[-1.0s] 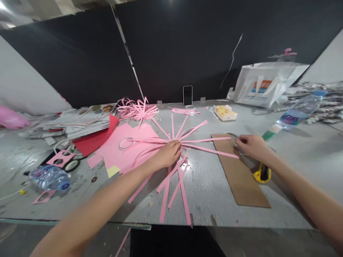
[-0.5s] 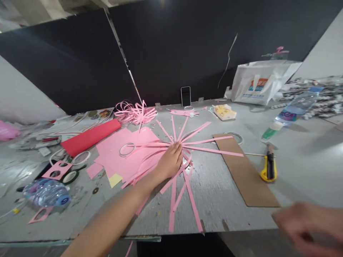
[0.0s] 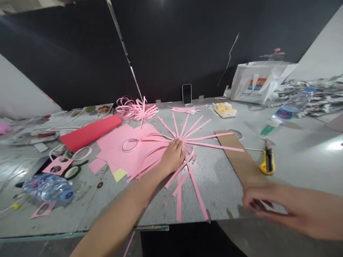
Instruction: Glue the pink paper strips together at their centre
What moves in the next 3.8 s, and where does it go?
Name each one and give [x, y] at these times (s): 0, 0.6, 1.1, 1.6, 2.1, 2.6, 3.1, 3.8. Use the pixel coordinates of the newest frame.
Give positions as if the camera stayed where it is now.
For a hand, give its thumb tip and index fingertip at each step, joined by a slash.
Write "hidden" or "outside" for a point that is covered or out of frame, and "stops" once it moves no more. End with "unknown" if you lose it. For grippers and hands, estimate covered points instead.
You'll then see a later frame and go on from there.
star of pink paper strips: [180, 143] [183, 147] [185, 150] [186, 150] [186, 151] [186, 150] [185, 150] [185, 143]
left hand: [184, 150]/[183, 142] [186, 154]/[186, 144] [190, 157]/[188, 150] stops
right hand: [257, 202]/[260, 197] [161, 138]/[158, 133] [151, 157]/[146, 144] [145, 147]/[142, 142] [129, 155]/[126, 151] [124, 153]/[121, 143] [175, 150]/[168, 139] unknown

